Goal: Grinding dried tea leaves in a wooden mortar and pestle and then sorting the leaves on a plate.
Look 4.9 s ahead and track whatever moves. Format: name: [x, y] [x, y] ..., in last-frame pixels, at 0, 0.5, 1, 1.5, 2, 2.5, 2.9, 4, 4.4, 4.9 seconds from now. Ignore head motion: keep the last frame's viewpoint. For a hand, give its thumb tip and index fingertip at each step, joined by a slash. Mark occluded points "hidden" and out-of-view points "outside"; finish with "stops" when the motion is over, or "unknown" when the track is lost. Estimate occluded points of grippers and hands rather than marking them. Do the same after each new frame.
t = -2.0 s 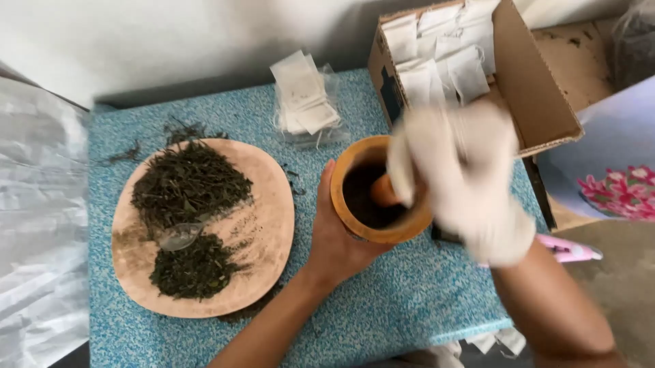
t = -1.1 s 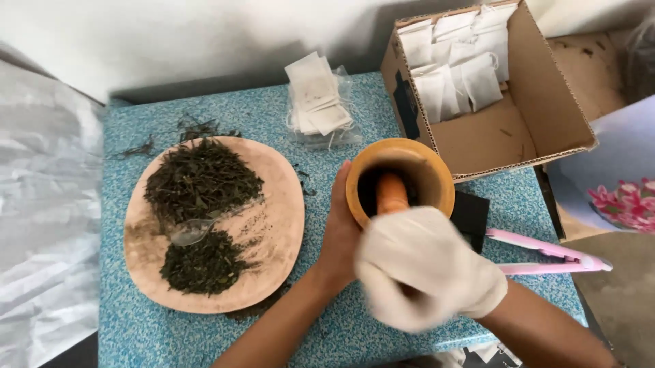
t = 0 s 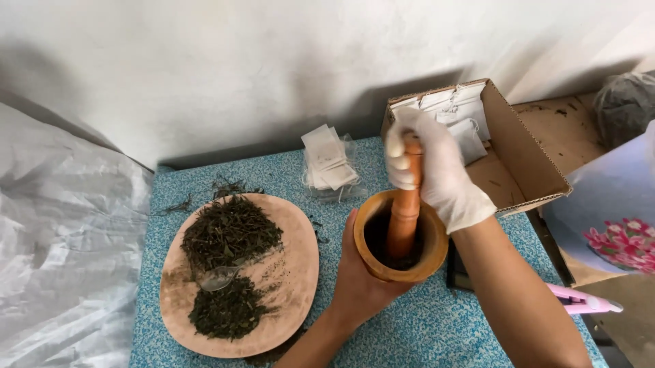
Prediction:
wooden pestle: [406, 199] [435, 245] [357, 230] [405, 191] [434, 199] [441, 244] [419, 260] [449, 198] [435, 240] [360, 197]
left hand: [420, 280]/[355, 209] [418, 277]/[354, 209] [407, 266]/[366, 213] [411, 280]/[351, 213] [414, 282]/[353, 216] [419, 281]/[352, 214] [411, 272]/[351, 214] [414, 283]/[355, 219] [419, 285]/[348, 219] [417, 278]/[358, 216]
right hand: [398, 114]/[400, 152] [507, 228]/[500, 261] [309, 204]/[338, 236] [386, 113]/[388, 157] [468, 127]/[461, 171] [507, 232]/[494, 267] [428, 282]/[415, 308] [488, 134]/[489, 185] [496, 258]/[461, 300] [318, 162]/[348, 199]

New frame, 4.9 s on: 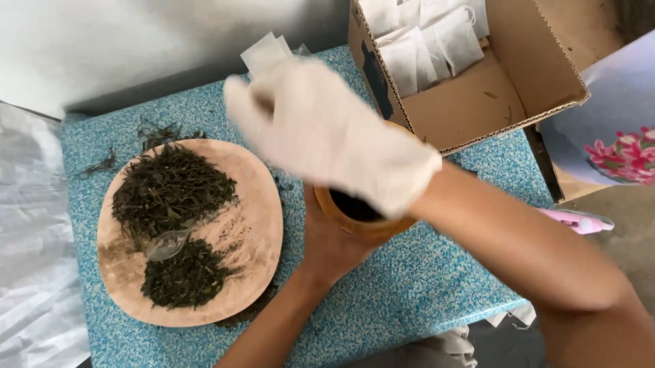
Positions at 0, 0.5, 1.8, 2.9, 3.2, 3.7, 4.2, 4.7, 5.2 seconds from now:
wooden pestle: [302, 143] [400, 115] [425, 145] [380, 229] [346, 152] [412, 142] [428, 199] [425, 219] [381, 122]
left hand: [392, 226]/[316, 160] [395, 235]/[317, 166] [399, 231]/[315, 160] [368, 206]/[328, 153] [399, 236]/[318, 161] [398, 235]/[319, 159] [401, 233]/[318, 160] [403, 230]/[319, 160] [397, 231]/[317, 162]
right hand: [231, 97]/[283, 148] outside/[385, 68] [450, 78]/[431, 118] [380, 245]/[370, 278] [274, 59]/[312, 127] [449, 5]/[425, 82] [448, 235]/[477, 242] [519, 302]/[434, 269] [358, 11]/[366, 75]

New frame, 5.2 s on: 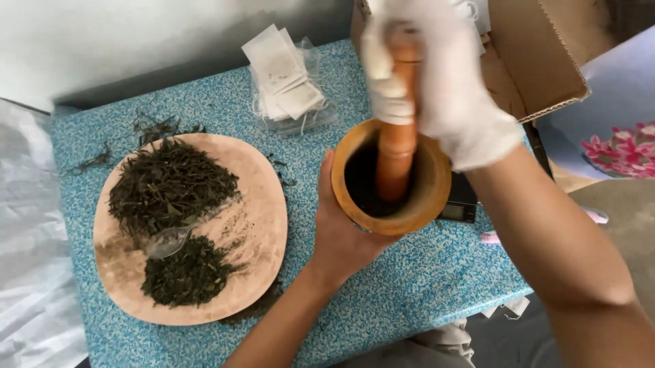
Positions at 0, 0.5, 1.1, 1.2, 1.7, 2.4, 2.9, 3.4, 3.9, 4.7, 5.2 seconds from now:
wooden pestle: [399, 118] [442, 175] [436, 171] [426, 179] [413, 177] [411, 152] [436, 175] [447, 176] [448, 159] [419, 153] [465, 122]
right hand: [381, 6]/[385, 71] [501, 190]/[489, 205] [512, 121]/[486, 156] [448, 202]/[456, 203] [433, 149]/[409, 180] [442, 151]/[411, 162] [448, 122]/[429, 180] [490, 86]/[458, 151] [511, 101]/[484, 136] [446, 82]/[423, 129] [498, 99]/[482, 111]

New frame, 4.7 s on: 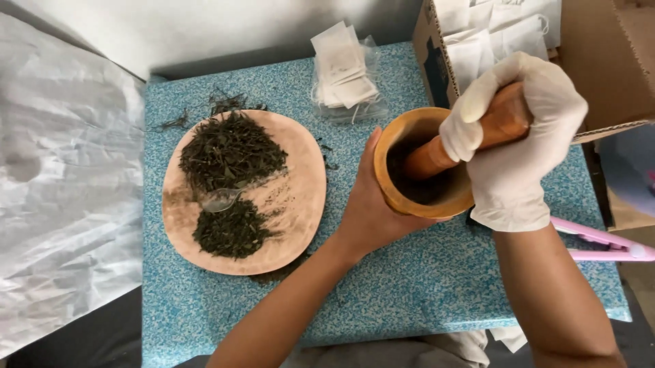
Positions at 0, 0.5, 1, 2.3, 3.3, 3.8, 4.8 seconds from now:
wooden pestle: [463, 138] [512, 113] [484, 124] [463, 147] [448, 173] [476, 138] [463, 161]
right hand: [499, 73]/[470, 117] [548, 93]/[531, 104] [490, 129]/[500, 123] [492, 162]/[467, 158] [533, 223]/[505, 200] [498, 96]/[473, 135] [470, 179]/[478, 170]

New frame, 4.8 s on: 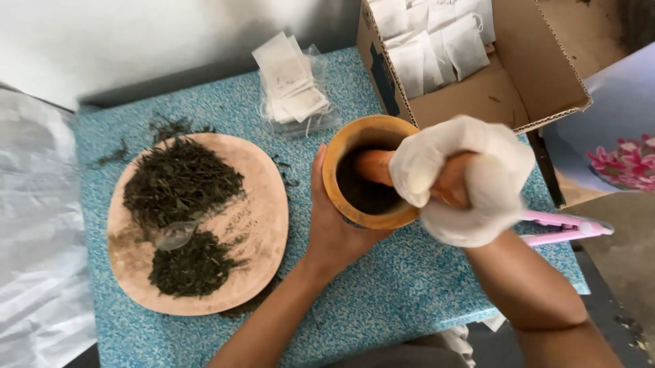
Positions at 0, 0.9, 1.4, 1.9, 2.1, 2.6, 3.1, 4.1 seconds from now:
wooden pestle: [414, 174] [409, 172] [436, 168] [415, 181] [406, 166] [398, 167] [404, 159] [392, 175]
right hand: [423, 191]/[429, 184] [426, 192]/[429, 183] [452, 185]/[487, 197] [417, 131]/[423, 208] [410, 142]/[401, 173] [398, 150]/[393, 182] [434, 154]/[400, 166] [426, 180]/[437, 197]

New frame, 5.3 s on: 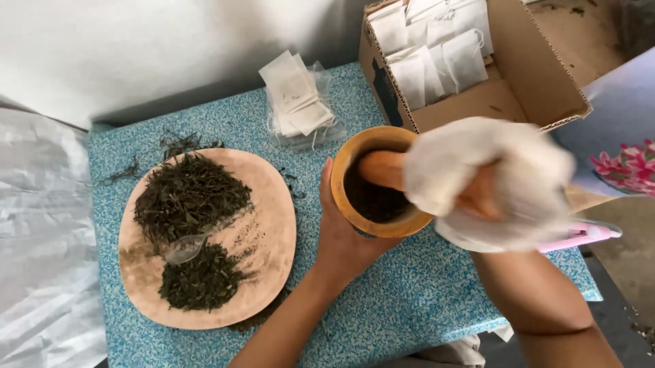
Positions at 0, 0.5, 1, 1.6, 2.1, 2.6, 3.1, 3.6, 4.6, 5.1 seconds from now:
wooden pestle: [430, 179] [469, 196] [465, 197] [403, 169] [407, 169] [429, 190] [416, 192] [421, 151] [447, 189] [422, 245]
left hand: [404, 233]/[325, 165] [403, 234]/[329, 163] [404, 233]/[324, 162] [407, 236]/[327, 167] [403, 235]/[323, 166] [402, 236]/[325, 166] [401, 236]/[329, 163] [402, 235]/[327, 162] [416, 234]/[319, 164] [389, 237]/[355, 136]
right hand: [380, 164]/[380, 154] [434, 228]/[454, 231] [447, 237]/[489, 250] [437, 187]/[397, 165] [398, 141]/[395, 164] [441, 183]/[423, 202] [438, 206]/[439, 215] [431, 103]/[408, 139] [535, 143]/[496, 161] [443, 199]/[394, 141]

